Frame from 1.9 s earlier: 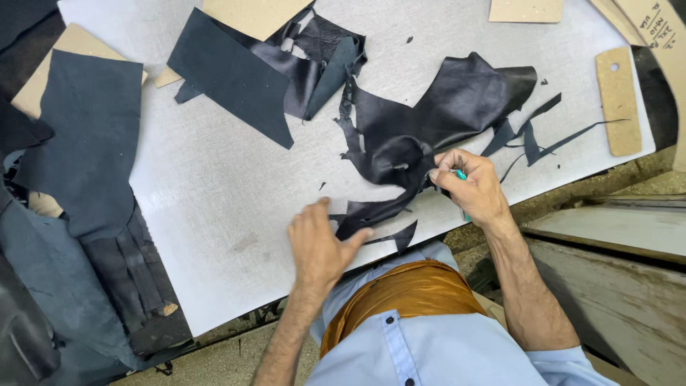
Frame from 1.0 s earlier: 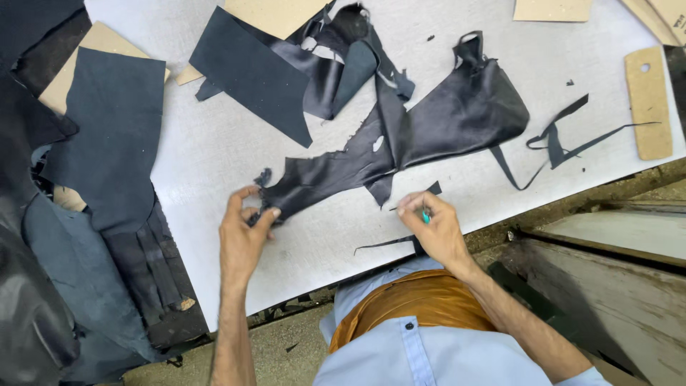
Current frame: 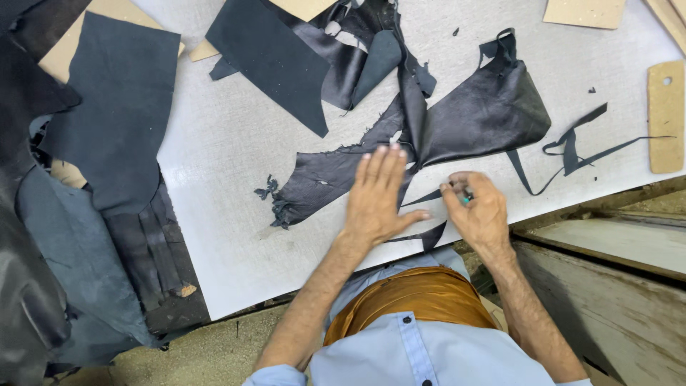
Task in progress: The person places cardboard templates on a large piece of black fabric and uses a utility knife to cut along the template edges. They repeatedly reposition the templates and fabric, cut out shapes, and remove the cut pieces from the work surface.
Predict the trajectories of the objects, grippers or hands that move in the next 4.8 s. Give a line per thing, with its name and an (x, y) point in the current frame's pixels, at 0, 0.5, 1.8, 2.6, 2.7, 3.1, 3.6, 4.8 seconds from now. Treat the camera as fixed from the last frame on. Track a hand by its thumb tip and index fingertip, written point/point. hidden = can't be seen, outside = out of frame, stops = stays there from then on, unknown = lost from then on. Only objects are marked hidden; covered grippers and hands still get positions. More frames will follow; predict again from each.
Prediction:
large ragged black leather piece with holes: (434, 129) (432, 134) (377, 161) (385, 135) (383, 97) (368, 66) (372, 105) (372, 105)
teal utility knife: (466, 197) (538, 131) (510, 208) (494, 165) (520, 106) (528, 130) (483, 229) (516, 111)
left hand: (425, 213)/(394, 151) (438, 223)/(402, 155) (236, 228)/(217, 227) (291, 154)/(286, 152) (281, 96)/(276, 95) (253, 89)/(240, 87) (369, 186)/(352, 174) (372, 200)/(365, 192)
right hand: (447, 188)/(453, 183) (518, 123)/(534, 128) (488, 194)/(508, 180) (471, 143)/(472, 139) (502, 75)/(499, 79) (504, 107)/(502, 108) (416, 211)/(421, 202) (488, 122)/(514, 103)

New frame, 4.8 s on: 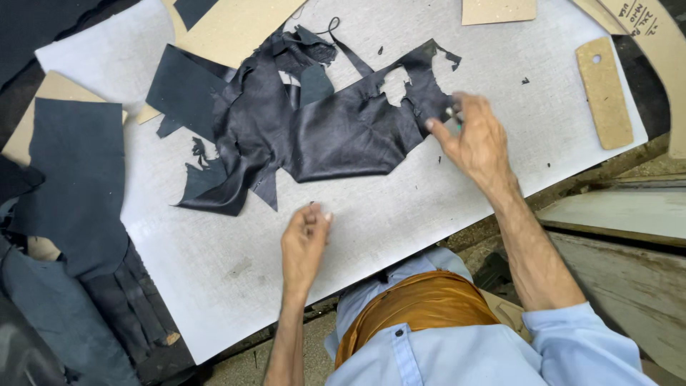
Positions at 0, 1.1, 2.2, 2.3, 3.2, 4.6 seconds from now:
large ragged black leather piece with holes: (316, 134) outside (326, 121) (286, 62) (358, 172) (374, 184)
teal utility knife: (453, 114) outside (497, 105) (538, 92) (509, 173) (528, 193)
left hand: (332, 222)/(327, 215) (122, 14)/(91, 25) (230, 116)/(203, 89) (122, 94)/(66, 49) (356, 249)/(338, 234) (403, 277)/(399, 265)
right hand: (429, 129)/(451, 106) outside (458, 92)/(454, 89) (488, 63)/(484, 60) (482, 161)/(497, 142) (506, 180)/(524, 172)

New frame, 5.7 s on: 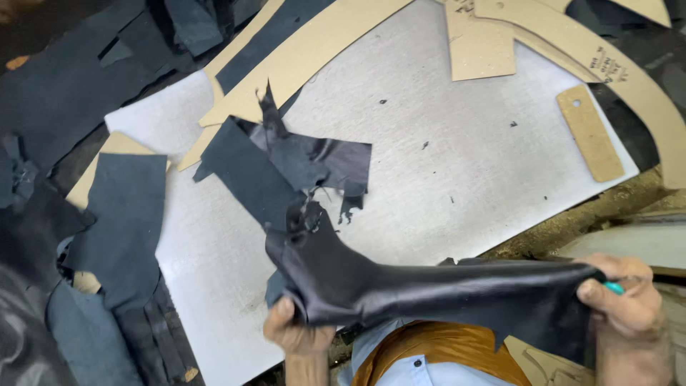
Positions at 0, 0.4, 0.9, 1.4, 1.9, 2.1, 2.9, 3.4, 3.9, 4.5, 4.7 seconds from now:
large ragged black leather piece with holes: (386, 289) (370, 158) (379, 192) (390, 197) (390, 192) (389, 190) (384, 205) (390, 204) (387, 201) (388, 203) (387, 194)
teal utility knife: (613, 287) (543, 161) (512, 213) hidden hidden hidden hidden hidden (504, 227) (452, 225) (451, 223)
left hand: (291, 289)/(305, 252) (238, 246)/(226, 203) (370, 305)/(356, 297) (353, 285)/(346, 274) (355, 288)/(339, 277) (355, 278)/(342, 273) (377, 273)/(345, 250) (477, 257)/(436, 198) (466, 281)/(438, 231) (387, 336)/(380, 351) (383, 336)/(373, 352)
right hand: (574, 285)/(555, 275) (509, 155)/(491, 134) (486, 212)/(493, 197) (491, 207)/(506, 200) (483, 197)/(503, 196) (483, 199)/(499, 194) (493, 217)/(505, 208) (528, 221)/(537, 218) (478, 225)/(484, 201) (433, 226)/(445, 193) (433, 226)/(446, 194)

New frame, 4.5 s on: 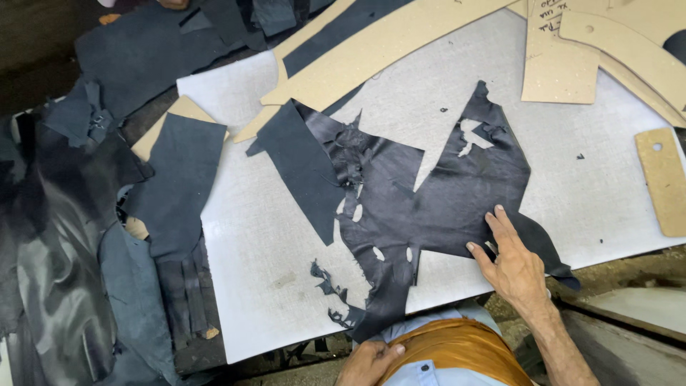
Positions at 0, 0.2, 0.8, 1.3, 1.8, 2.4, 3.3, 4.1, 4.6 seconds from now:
teal utility knife: (492, 251) (490, 248) (482, 233) (483, 233) (486, 234) (482, 235) (482, 226) stops
left hand: (400, 346)/(389, 359) (395, 344)/(381, 357) (358, 258)/(290, 224) (333, 195)/(280, 175) (335, 198)/(288, 182) stops
right hand: (471, 248)/(491, 216) (470, 247)/(491, 218) (460, 231)/(490, 203) (461, 231)/(491, 204) (464, 231)/(492, 204) (461, 231)/(490, 203) (458, 227)/(497, 195) stops

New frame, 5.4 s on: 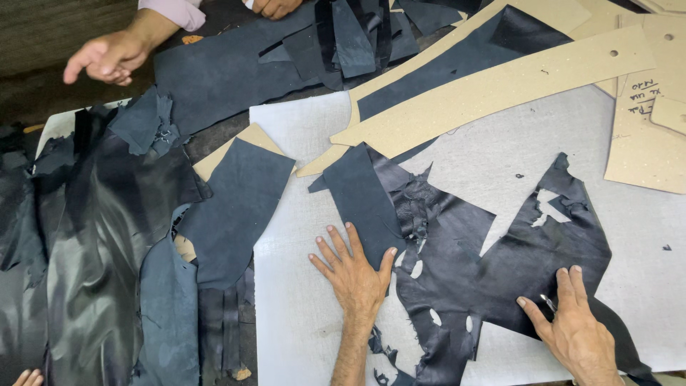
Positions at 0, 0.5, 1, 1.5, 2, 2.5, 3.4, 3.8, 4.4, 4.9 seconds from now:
teal utility knife: (549, 303) (550, 304) (550, 304) (550, 305) (549, 304) (550, 305) (550, 304) (547, 307) (585, 346) (547, 310)
left hand: (392, 252)/(348, 227) (393, 253)/(348, 228) (393, 253)/(348, 228) (393, 253)/(348, 228) (393, 252)/(347, 227) (392, 253)/(346, 227) (393, 253)/(348, 228) (389, 252)/(347, 228) (370, 246)/(346, 229) (364, 210)/(336, 183)
right hand: (523, 302)/(567, 275) (523, 303)/(567, 276) (524, 304)/(568, 276) (524, 303)/(568, 276) (523, 303)/(568, 274) (522, 305)/(567, 275) (523, 305)/(569, 277) (522, 303)/(567, 276) (520, 316)/(558, 274) (517, 312)/(561, 275)

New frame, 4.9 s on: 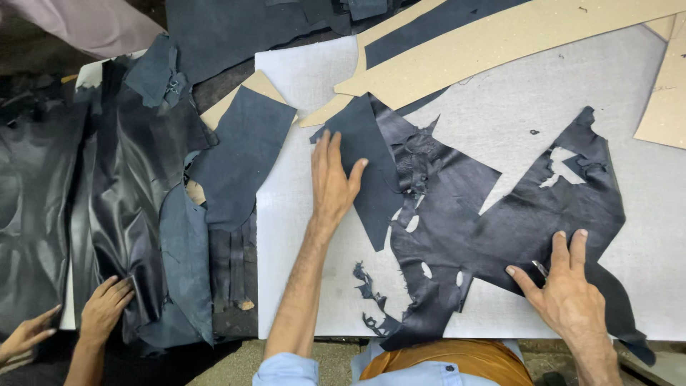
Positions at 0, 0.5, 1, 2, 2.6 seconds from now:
folded dark leather piece with blue-grey underside: (372, 155) (362, 117) (324, 97) (359, 169) (356, 163)
teal utility knife: (542, 270) (549, 276) (553, 281) (491, 163) hidden
left hand: (363, 160)/(335, 132) (319, 84)/(313, 79) (272, 45)/(269, 45) (277, 126)/(262, 103) (340, 204)/(341, 193)
right hand: (510, 270)/(564, 238) (509, 272)/(571, 244) (512, 275)/(578, 251) (458, 164)/(471, 154) (444, 178)/(459, 177)

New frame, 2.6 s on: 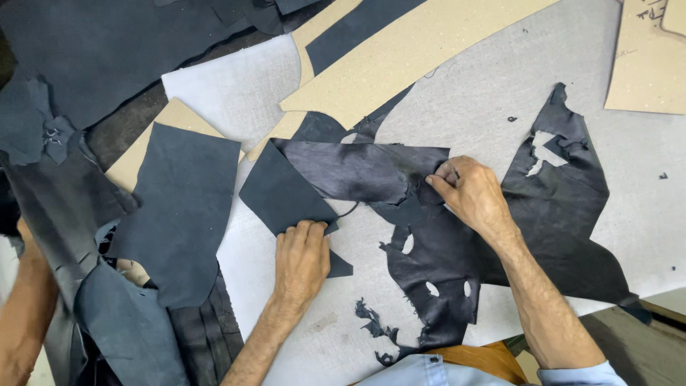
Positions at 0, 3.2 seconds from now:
left hand: (325, 236)/(322, 222) (455, 382)/(446, 374)
right hand: (431, 181)/(444, 176) (397, 347)/(378, 337)

